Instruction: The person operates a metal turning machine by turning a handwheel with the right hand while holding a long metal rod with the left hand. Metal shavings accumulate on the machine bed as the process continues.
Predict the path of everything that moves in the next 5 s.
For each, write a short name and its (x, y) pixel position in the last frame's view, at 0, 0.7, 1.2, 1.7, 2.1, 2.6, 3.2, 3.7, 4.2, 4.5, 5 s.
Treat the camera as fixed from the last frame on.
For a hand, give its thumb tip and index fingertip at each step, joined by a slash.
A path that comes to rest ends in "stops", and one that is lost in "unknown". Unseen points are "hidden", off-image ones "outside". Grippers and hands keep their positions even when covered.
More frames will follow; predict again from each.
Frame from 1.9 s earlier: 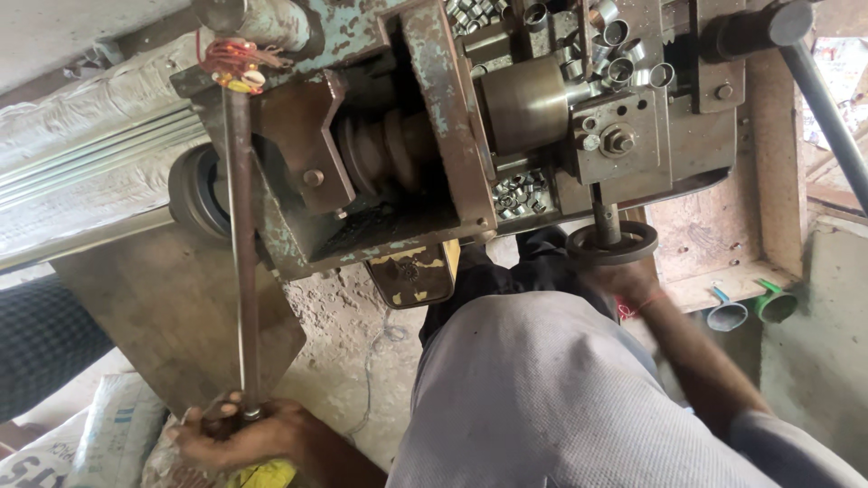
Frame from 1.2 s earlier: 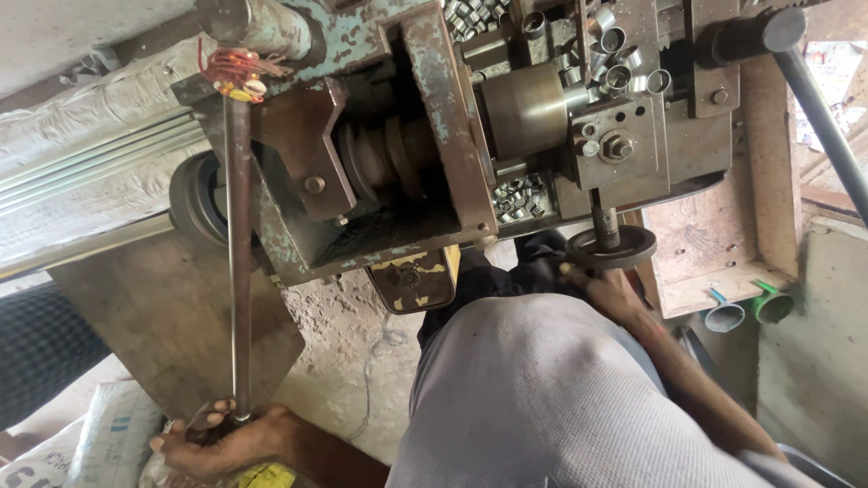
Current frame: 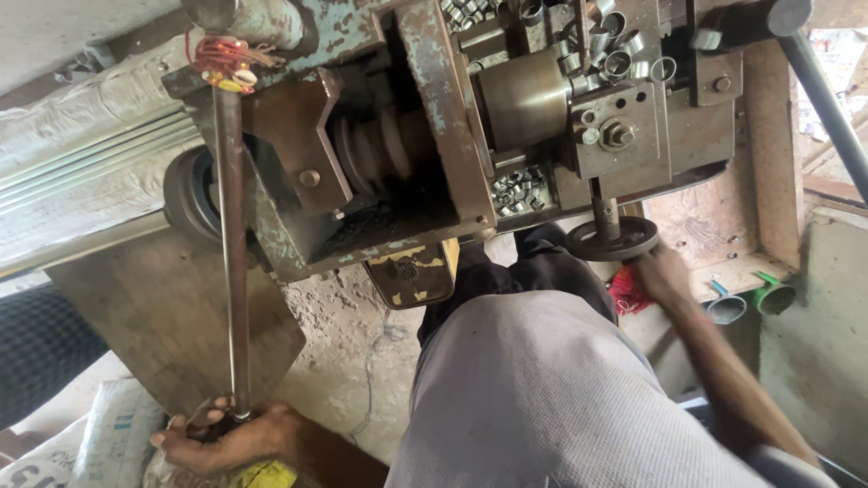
left hand: (155, 441)/(181, 420) (157, 436)/(185, 415) (160, 438)/(189, 416) (160, 441)/(192, 416) (164, 437)/(189, 412) (160, 441)/(186, 419) (156, 446)/(190, 416) (159, 437)/(192, 413) (163, 439)/(193, 410) (159, 437)/(189, 409) (230, 402)/(189, 427)
right hand: (634, 253)/(637, 256) (591, 263)/(589, 265) (632, 245)/(608, 257) (684, 221)/(646, 260) (596, 250)/(599, 262) (605, 280)/(592, 271) (621, 255)/(608, 246) (673, 231)/(633, 236) (681, 224)/(649, 266) (579, 259)/(573, 251) (596, 246)/(594, 237)

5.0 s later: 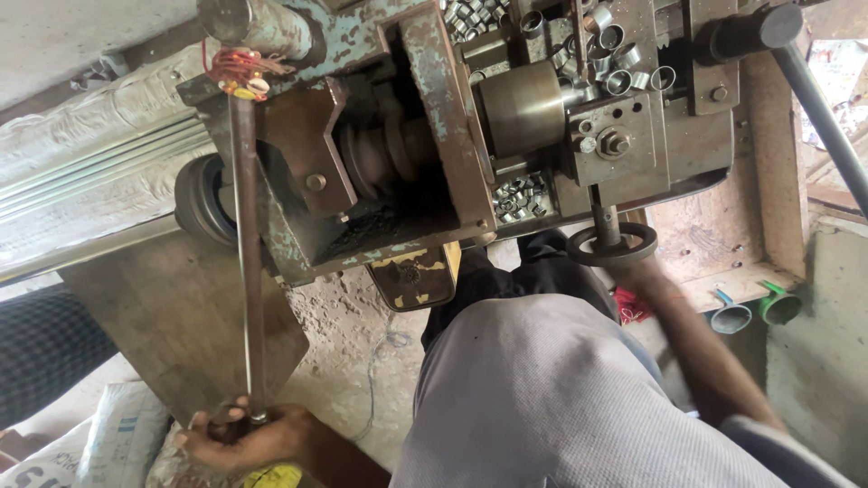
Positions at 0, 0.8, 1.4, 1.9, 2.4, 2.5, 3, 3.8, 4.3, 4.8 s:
left hand: (236, 405)/(195, 430) (166, 445)/(195, 414) (165, 443)/(193, 417) (162, 439)/(188, 417) (179, 440)/(197, 418) (168, 445)/(190, 417) (160, 441)/(189, 416) (167, 440)/(193, 415) (175, 438)/(193, 420) (166, 444)/(195, 418)
right hand: (598, 251)/(596, 241) (609, 249)/(600, 259) (693, 223)/(653, 266) (631, 251)/(627, 263) (597, 243)/(587, 228) (583, 262)/(585, 258) (584, 256)/(580, 275) (612, 249)/(602, 273) (590, 279)/(587, 278) (603, 266)/(592, 267)

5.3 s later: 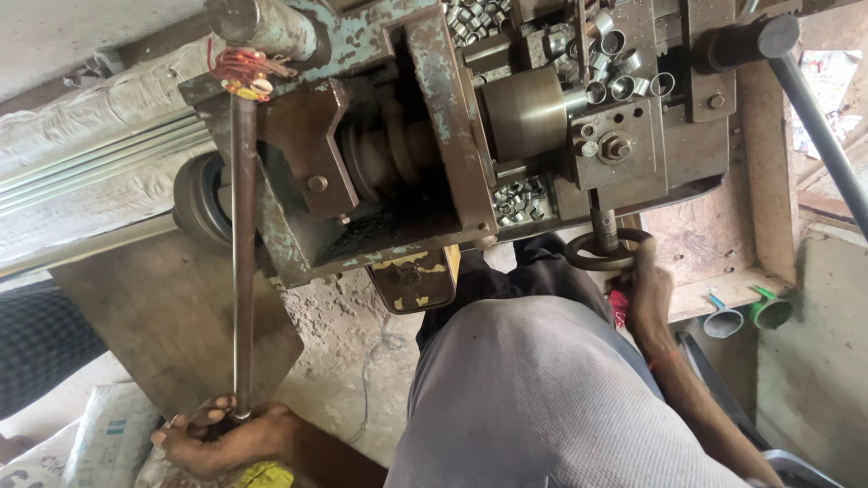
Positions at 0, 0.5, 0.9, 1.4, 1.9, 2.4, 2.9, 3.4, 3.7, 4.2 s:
left hand: (155, 439)/(190, 414) (157, 441)/(186, 417) (151, 437)/(183, 415) (172, 445)/(198, 418) (152, 439)/(184, 418) (156, 442)/(184, 416) (160, 439)/(187, 409) (160, 438)/(186, 418) (164, 446)/(191, 420) (153, 438)/(181, 416)
right hand: (640, 244)/(609, 255) (683, 226)/(646, 269) (574, 251)/(571, 248) (591, 252)/(581, 247) (624, 253)/(615, 241) (675, 236)/(637, 246) (630, 244)/(604, 272) (594, 287)/(581, 286) (596, 252)/(581, 240) (590, 261)/(592, 258)

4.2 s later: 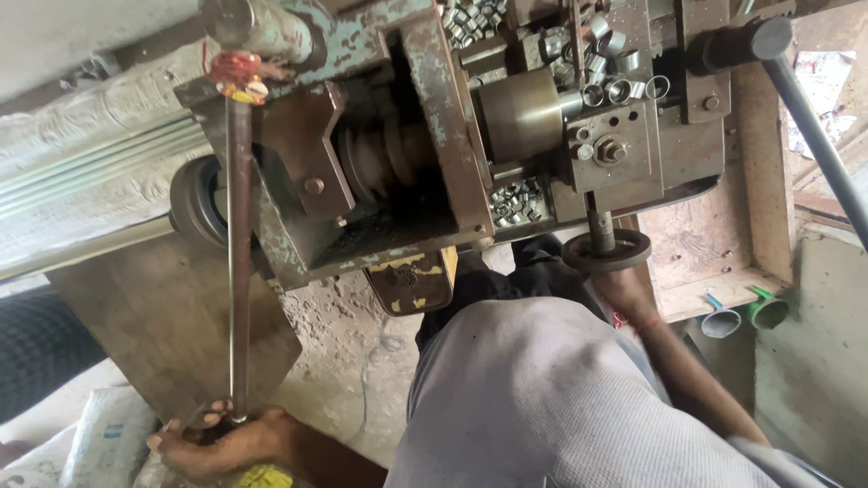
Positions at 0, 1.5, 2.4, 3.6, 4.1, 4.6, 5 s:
right hand: (587, 261)/(589, 258) (589, 288)/(583, 285) (584, 261)/(580, 278) (631, 258)/(625, 264) (591, 258)/(591, 247) (583, 267)/(581, 275) (674, 236)/(629, 247)

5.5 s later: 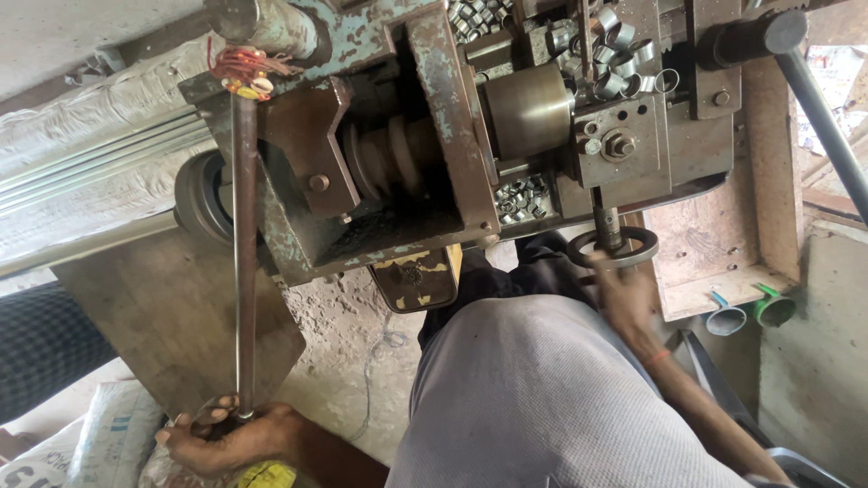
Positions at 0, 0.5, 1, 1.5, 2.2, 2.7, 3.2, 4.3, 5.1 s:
right hand: (595, 257)/(594, 274) (585, 281)/(576, 277) (591, 268)/(587, 251) (637, 247)/(611, 257) (625, 249)/(603, 274) (607, 275)/(584, 283) (580, 271)/(577, 270) (682, 231)/(646, 269) (597, 258)/(589, 245)

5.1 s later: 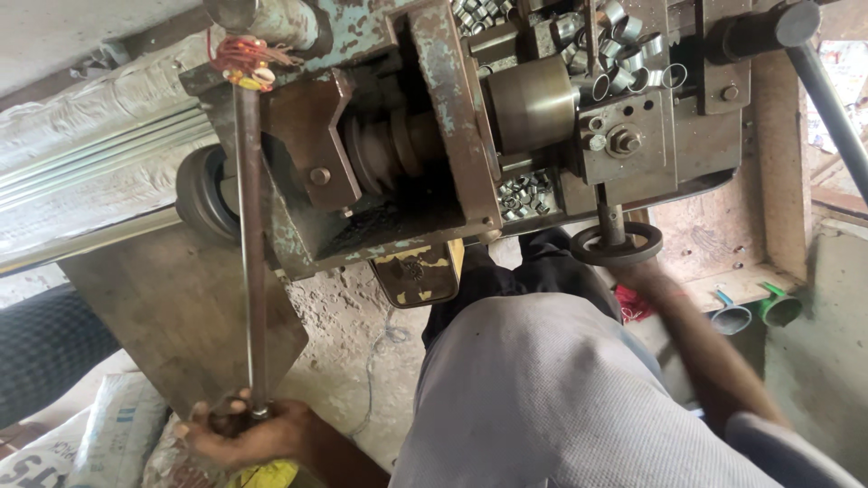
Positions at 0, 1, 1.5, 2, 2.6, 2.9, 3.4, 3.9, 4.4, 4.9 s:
left hand: (180, 436)/(199, 411) (166, 431)/(191, 411) (163, 437)/(190, 415) (156, 433)/(183, 411) (161, 433)/(189, 408) (160, 436)/(189, 409) (164, 431)/(192, 407) (160, 434)/(187, 412) (175, 437)/(192, 415) (164, 440)/(193, 410)
right hand: (600, 253)/(591, 240) (683, 230)/(643, 236) (685, 224)/(649, 261) (631, 254)/(626, 262) (590, 267)/(585, 263) (600, 258)/(600, 246) (684, 224)/(643, 254) (583, 254)/(588, 261) (581, 273)/(573, 257) (614, 260)/(605, 245)

